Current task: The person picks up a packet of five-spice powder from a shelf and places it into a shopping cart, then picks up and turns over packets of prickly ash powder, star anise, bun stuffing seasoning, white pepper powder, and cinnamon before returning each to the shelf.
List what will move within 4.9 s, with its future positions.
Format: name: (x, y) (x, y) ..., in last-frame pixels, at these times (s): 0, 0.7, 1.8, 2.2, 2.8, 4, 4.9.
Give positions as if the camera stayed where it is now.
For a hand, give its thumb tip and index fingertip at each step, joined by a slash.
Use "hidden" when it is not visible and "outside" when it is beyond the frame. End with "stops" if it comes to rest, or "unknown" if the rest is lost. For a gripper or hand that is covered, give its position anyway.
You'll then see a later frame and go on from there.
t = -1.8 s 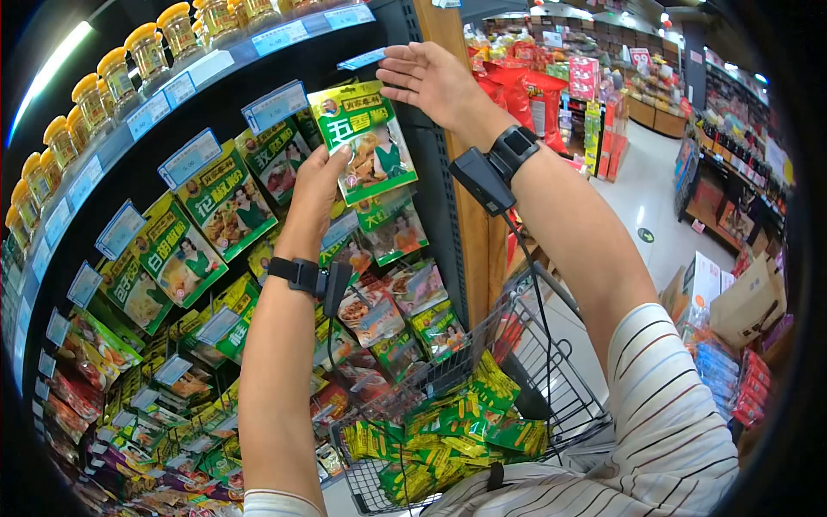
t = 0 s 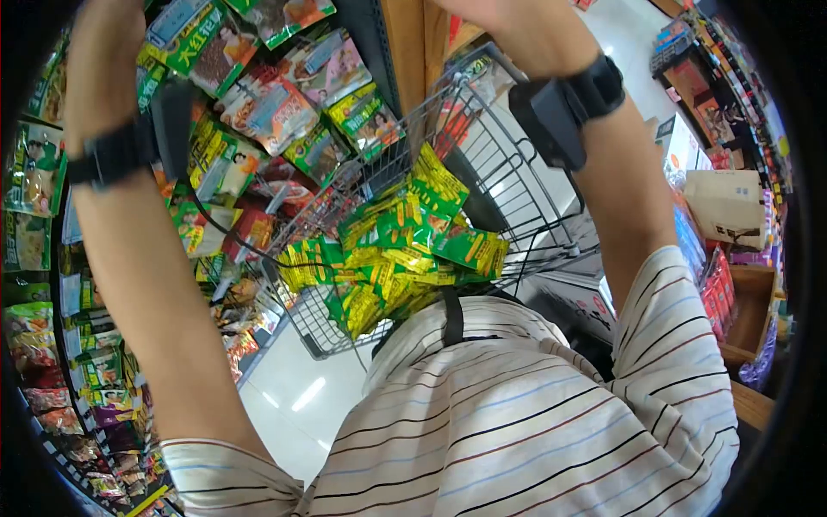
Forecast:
green prickly ash powder packet: hidden hidden (366, 259) (362, 260) (321, 299) (281, 268) (267, 273)

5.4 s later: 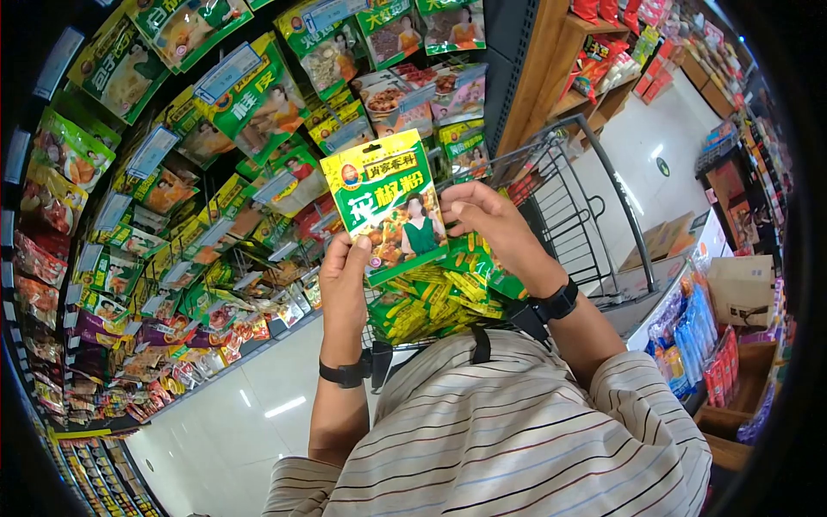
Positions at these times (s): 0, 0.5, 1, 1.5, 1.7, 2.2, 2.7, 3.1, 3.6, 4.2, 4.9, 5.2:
green prickly ash powder packet: (386, 207) (442, 206) (427, 194) (330, 168) (328, 130) (326, 83) (244, 7) outside outside outside outside outside
left hand: (364, 240)/(369, 232) (440, 269)/(432, 222) (459, 277)/(427, 213) (302, 218)/(311, 198) (305, 202)/(311, 190) (303, 165)/(308, 167) (200, 58)/(184, 41) (183, 17)/outside outside outside outside outside
right hand: (456, 206)/(443, 200) (429, 189)/(396, 192) (412, 184)/(379, 186) (386, 159)/(387, 174) (387, 108)/(386, 124) (394, 60)/(393, 77) outside unknown

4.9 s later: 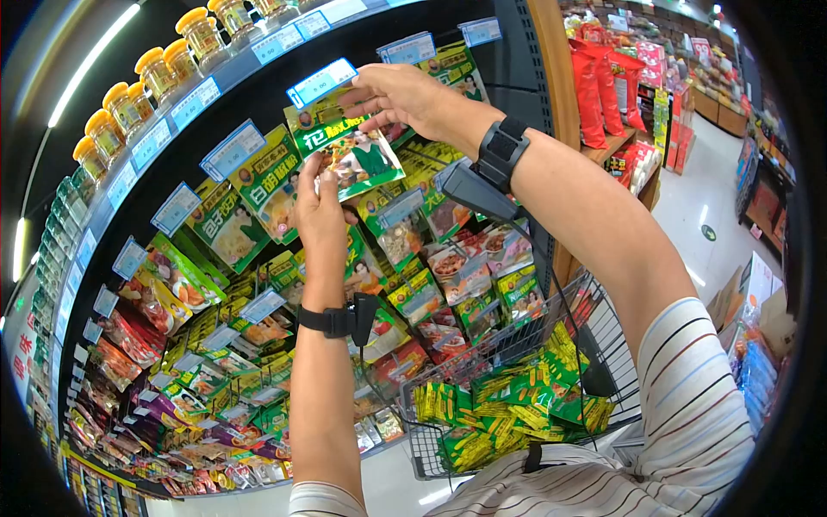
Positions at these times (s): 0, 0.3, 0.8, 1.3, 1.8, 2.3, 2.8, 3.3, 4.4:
green star anise packet: hidden hidden hidden hidden hidden hidden (439, 403) (438, 401) (454, 381)
left hand: (330, 172)/(322, 155) (340, 162)/(325, 151) (343, 161)/(332, 153) (376, 265)/(374, 249) (435, 422)/(437, 422) (445, 420)/(440, 417) (450, 423)/(445, 414) (448, 413)/(441, 409) (421, 403)/(418, 392)
right hand: (353, 73)/(345, 87) (371, 95)/(362, 103) (445, 178)/(420, 181) (522, 293)/(499, 292) (523, 373)/(515, 378) (512, 390)/(505, 392) (513, 389)/(507, 394) (511, 398)/(505, 401) (478, 371)/(469, 372)

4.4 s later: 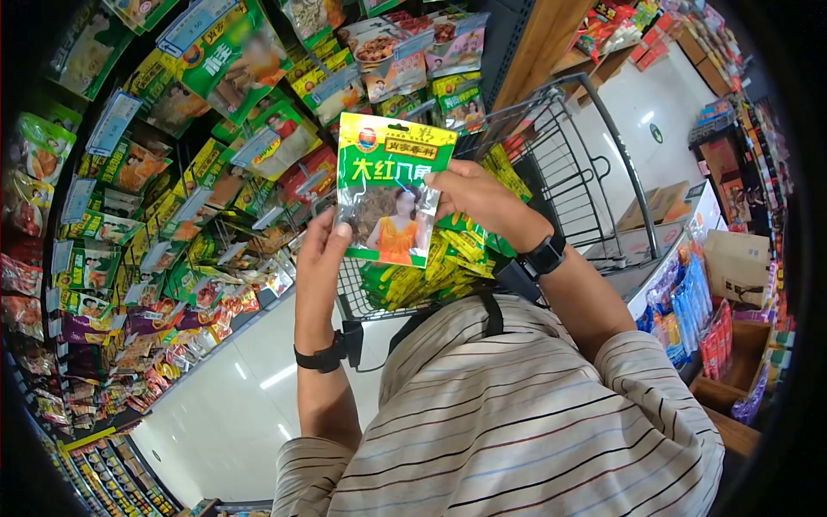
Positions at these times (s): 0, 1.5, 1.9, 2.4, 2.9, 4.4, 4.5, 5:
green star anise packet: (390, 190) (414, 131) (458, 122) (500, 93) (478, 8) outside outside outside
left hand: (344, 225)/(338, 208) (388, 185)/(389, 165) (429, 166)/(429, 154) (479, 122)/(474, 111) (466, 22)/(456, 22) outside outside outside
right hand: (426, 175)/(411, 178) (437, 165)/(419, 163) (483, 154)/(463, 148) (527, 123)/(509, 123) outside outside outside outside

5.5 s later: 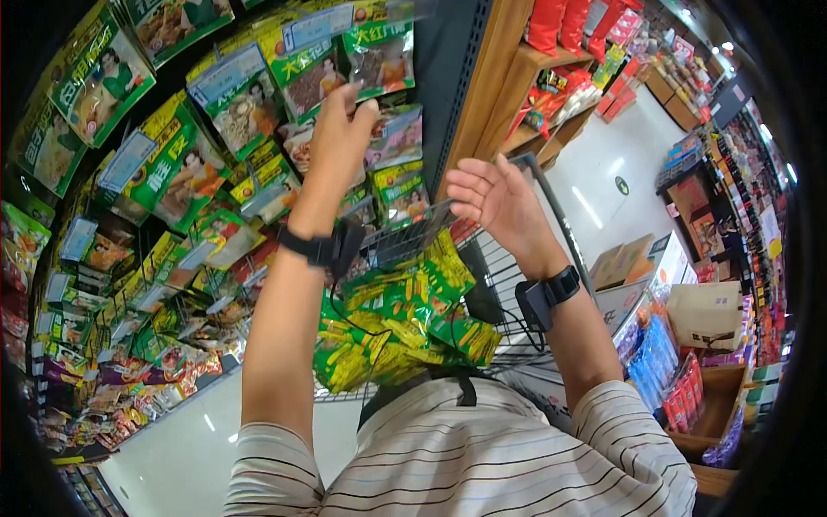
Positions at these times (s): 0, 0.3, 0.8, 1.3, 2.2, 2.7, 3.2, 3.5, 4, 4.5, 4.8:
green bun stuffing seasoning packet: hidden hidden hidden hidden (300, 304) (304, 305) (302, 304) (286, 308) (326, 297) (312, 307) (277, 314)
left hand: (370, 103)/(353, 91) (324, 298)/(329, 292) (208, 381)/(212, 371) (307, 318)/(308, 321) (302, 317)/(295, 311) (310, 320)/(305, 319) (308, 317)/(305, 319) (291, 311)/(294, 315) (262, 317)/(272, 301) (258, 329)/(269, 316) (262, 353)/(263, 322)
right hand: (502, 155)/(461, 167) (445, 246)/(428, 251) (372, 286)/(361, 292) (537, 315)/(522, 310) (487, 331)/(472, 333) (414, 322)/(405, 329) (411, 320)/(403, 330) (373, 331)/(372, 321) (329, 311)/(324, 303) (325, 322)/(308, 305) (290, 329)/(272, 309)

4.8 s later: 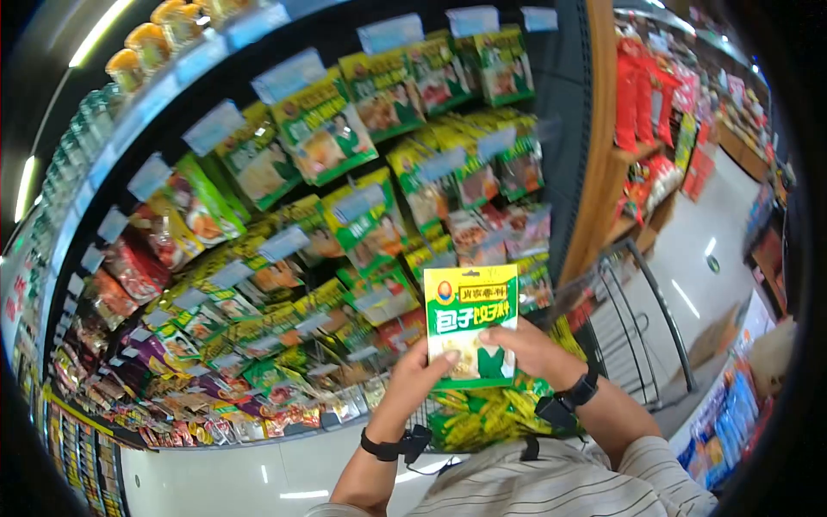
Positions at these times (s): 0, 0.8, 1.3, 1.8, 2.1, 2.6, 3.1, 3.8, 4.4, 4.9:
green bun stuffing seasoning packet: (470, 326) (313, 244) (245, 236) (232, 268) (254, 251) (233, 270) (250, 243) (236, 184) (247, 173) (253, 165)
blue price tag holder: (213, 127) (213, 127) (213, 127) (213, 127) (213, 127) (213, 127) (209, 131) (192, 130) (193, 137) (195, 141)
left hand: (452, 353)/(453, 335) (291, 268)/(285, 246) (225, 260)/(228, 244) (255, 281)/(292, 264) (267, 273)/(316, 252) (241, 294)/(291, 272) (221, 261)/(227, 250) (215, 208)/(213, 196) (226, 190)/(219, 184) (243, 185)/(232, 181)
right hand: (483, 332)/(464, 324) (359, 243)/(352, 244) (272, 169)/(267, 161) (240, 204)/(250, 197) (257, 188)/(267, 196) (241, 203)/(252, 210) (225, 133)/(222, 135) (206, 107)/(210, 102) (216, 113)/(223, 110) (275, 175)/(270, 172)

